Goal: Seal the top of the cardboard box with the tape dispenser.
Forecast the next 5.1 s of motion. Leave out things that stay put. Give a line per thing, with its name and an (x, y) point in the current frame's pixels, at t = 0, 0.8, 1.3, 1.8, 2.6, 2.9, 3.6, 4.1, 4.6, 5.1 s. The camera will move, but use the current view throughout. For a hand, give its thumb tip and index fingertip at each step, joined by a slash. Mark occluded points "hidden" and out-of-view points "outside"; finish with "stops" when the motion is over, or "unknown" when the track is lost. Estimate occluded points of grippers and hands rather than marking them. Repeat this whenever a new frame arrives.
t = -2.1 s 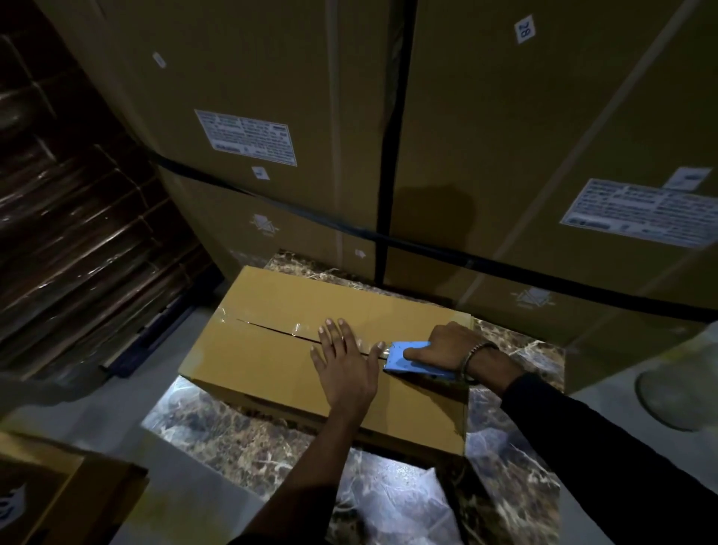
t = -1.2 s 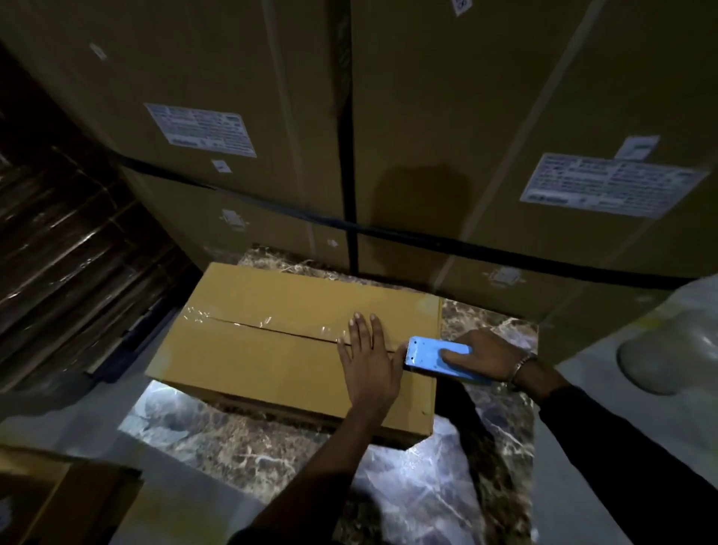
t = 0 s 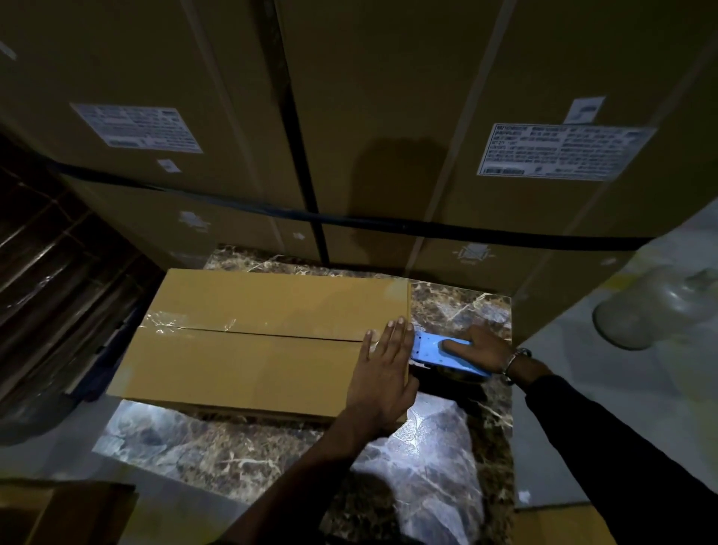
long closed cardboard box: (271, 340) (271, 340) (271, 340) (271, 340) (271, 340) (269, 337) (268, 337) (254, 336) (229, 337) (218, 323)
blue tape dispenser: (444, 354) (452, 391) (463, 396) (464, 407) stops
left hand: (414, 372)/(407, 327) (416, 374)/(410, 327) (407, 366)/(391, 333) (365, 370)/(347, 339) (376, 372)/(367, 337) (330, 365)/(309, 338) (210, 329)/(186, 313) (166, 306)/(153, 311) (196, 348)/(186, 325) (222, 333)/(224, 315)
right hand: (439, 339)/(474, 352) (450, 376)/(464, 388) (447, 409)/(459, 423) (389, 338)/(414, 313) (395, 335)/(414, 329) (384, 332)/(411, 315) (331, 347)/(352, 318) (359, 332)/(407, 335) (383, 333)/(394, 366) (354, 382)/(349, 402)

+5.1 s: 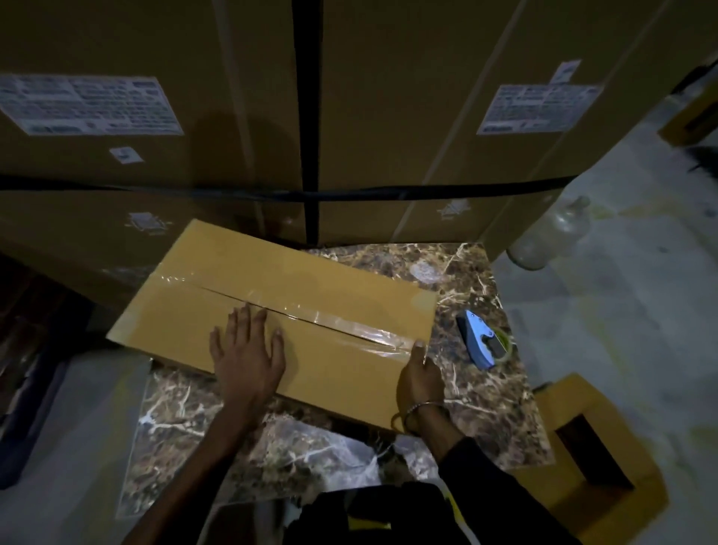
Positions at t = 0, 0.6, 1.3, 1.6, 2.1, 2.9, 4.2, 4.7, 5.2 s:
blue tape dispenser: (484, 339) (481, 332) (479, 370) (460, 397) (432, 367) (432, 334) (421, 375) (420, 389) (416, 417)
left hand: (276, 332)/(261, 315) (408, 380)/(395, 342) (452, 306)/(457, 324) (446, 350)/(449, 362) (431, 323)/(432, 332) (435, 287)/(428, 290) (444, 294)/(430, 299) (439, 320)/(435, 311) (446, 368)/(448, 355)
right hand: (423, 339)/(408, 361) (475, 355)/(485, 353) (499, 387)/(483, 368) (481, 419)/(467, 395) (446, 383)/(440, 387) (444, 323)/(427, 342) (439, 367)/(428, 391) (440, 382)/(422, 413) (435, 415)/(430, 445)

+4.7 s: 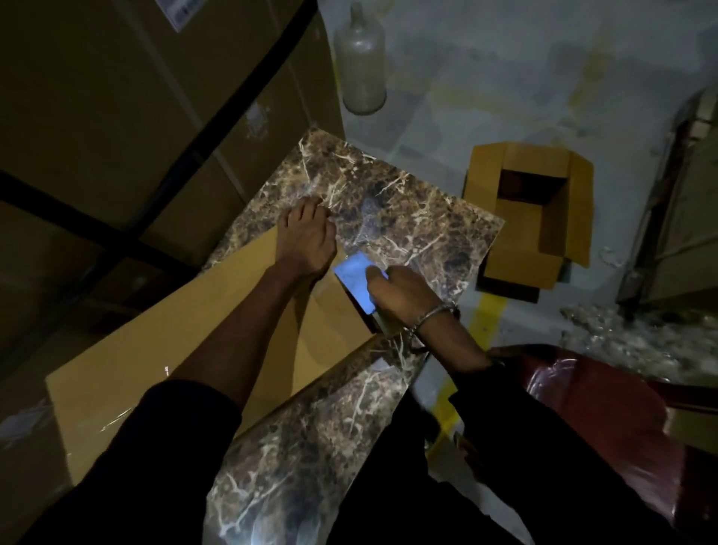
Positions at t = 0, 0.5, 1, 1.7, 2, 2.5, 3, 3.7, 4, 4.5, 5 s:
blue tape dispenser: (361, 284) (375, 301) (403, 344) (405, 355) (414, 366) (405, 350) (402, 336) (431, 290) (429, 271) (421, 281) (435, 290)
left hand: (329, 220)/(323, 217) (367, 249)/(364, 237) (364, 246)/(362, 242) (403, 289)/(392, 282) (400, 286)/(391, 280) (393, 280)/(391, 273) (392, 274)/(392, 268) (349, 275)/(343, 250) (346, 280)/(341, 253) (346, 280)/(341, 253) (336, 278)/(330, 257)
right hand: (368, 264)/(379, 299) (387, 290)/(403, 313) (417, 344)/(434, 377) (426, 361)/(447, 395) (431, 375)/(456, 412) (409, 353)/(437, 389) (407, 333)/(440, 351) (430, 304)/(449, 300) (424, 289)/(438, 287) (425, 290)/(431, 286) (360, 323)/(375, 293)

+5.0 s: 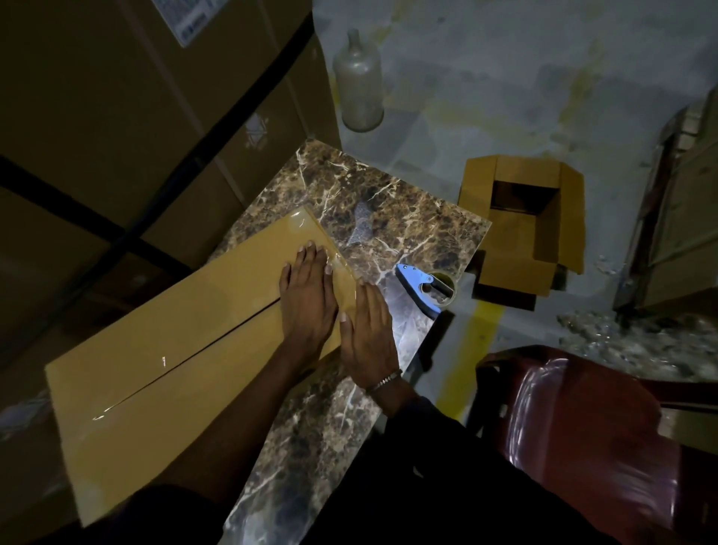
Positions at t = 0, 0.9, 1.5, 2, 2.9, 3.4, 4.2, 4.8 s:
long closed cardboard box: (205, 351) (205, 351) (205, 351) (205, 351) (242, 267) (260, 261) (237, 268) (237, 262)
blue tape dispenser: (424, 290) (424, 290) (424, 290) (424, 290) (424, 290) (421, 291) (381, 334) (279, 369)
left hand: (324, 269)/(319, 250) (320, 273)/(318, 248) (302, 265)/(289, 248) (300, 261)/(286, 242) (200, 343)/(166, 369) (219, 330)/(182, 360) (234, 361)/(227, 351) (192, 394)/(195, 396)
right hand: (347, 311)/(362, 284) (353, 269)/(368, 281) (334, 245)/(341, 226) (286, 205)/(297, 204) (295, 176)/(300, 152) (408, 246)/(419, 252) (363, 345)/(378, 346) (242, 393)/(242, 392)

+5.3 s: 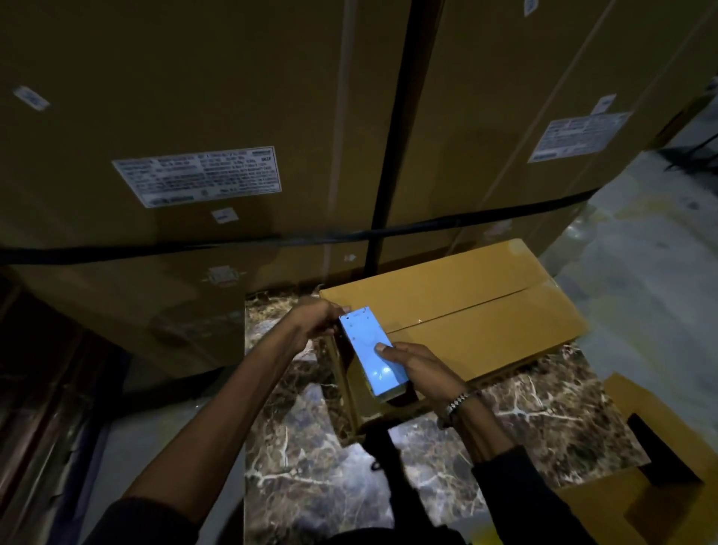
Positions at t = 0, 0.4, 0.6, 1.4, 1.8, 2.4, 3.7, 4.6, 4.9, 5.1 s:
blue tape dispenser: (374, 353) (334, 318) (333, 314) (333, 314) (344, 349) (347, 349) (372, 421) (389, 464) (397, 485) (396, 483)
left hand: (342, 316)/(345, 317) (318, 286)/(317, 289) (317, 292)/(317, 293) (327, 290)/(323, 294) (329, 282)/(317, 301) (338, 296)/(329, 284) (356, 341)/(350, 322) (371, 378)/(365, 347) (366, 374)/(365, 343) (366, 374)/(365, 343)
right hand: (377, 347)/(368, 355) (330, 308)/(332, 321) (330, 299)/(334, 317) (336, 298)/(343, 324) (345, 333)/(353, 363) (356, 334)/(355, 364) (377, 404)/(377, 419) (396, 451)/(394, 451) (410, 475)/(407, 476) (405, 468)/(402, 473)

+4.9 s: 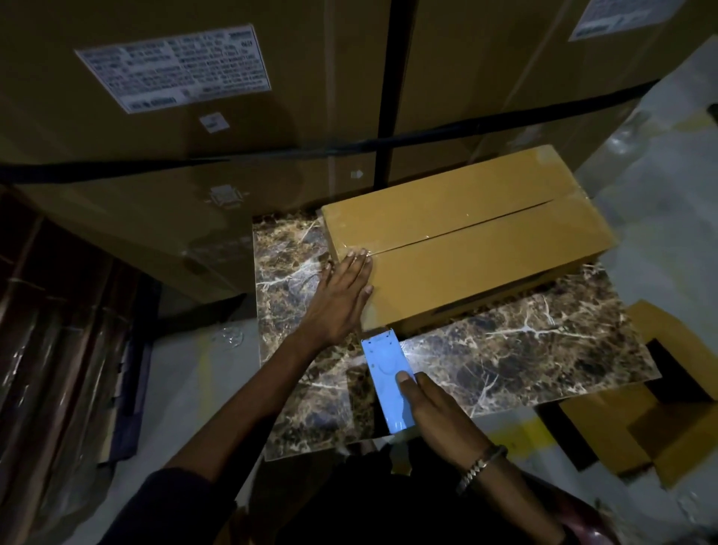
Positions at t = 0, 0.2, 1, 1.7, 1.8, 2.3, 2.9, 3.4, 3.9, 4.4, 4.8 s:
blue tape dispenser: (392, 381) (391, 380) (407, 383) (485, 357) (486, 356) stops
left hand: (368, 286)/(368, 257) (368, 287)/(367, 257) (368, 285)/(366, 258) (379, 286)/(347, 277) (379, 287)/(347, 278) (353, 291)/(341, 286) (349, 248)/(327, 252) (348, 208)/(323, 211) (338, 197)/(334, 209) (353, 245)/(339, 265) (374, 255)/(347, 277)
right hand: (405, 373)/(404, 377) (401, 368)/(400, 375) (420, 368)/(424, 386) (469, 378)/(482, 369) (469, 376)/(482, 370) (408, 276)/(413, 266) (399, 283)/(409, 260) (400, 282)/(409, 259) (400, 283)/(408, 259) (485, 244)/(480, 237) (580, 194)/(595, 190)

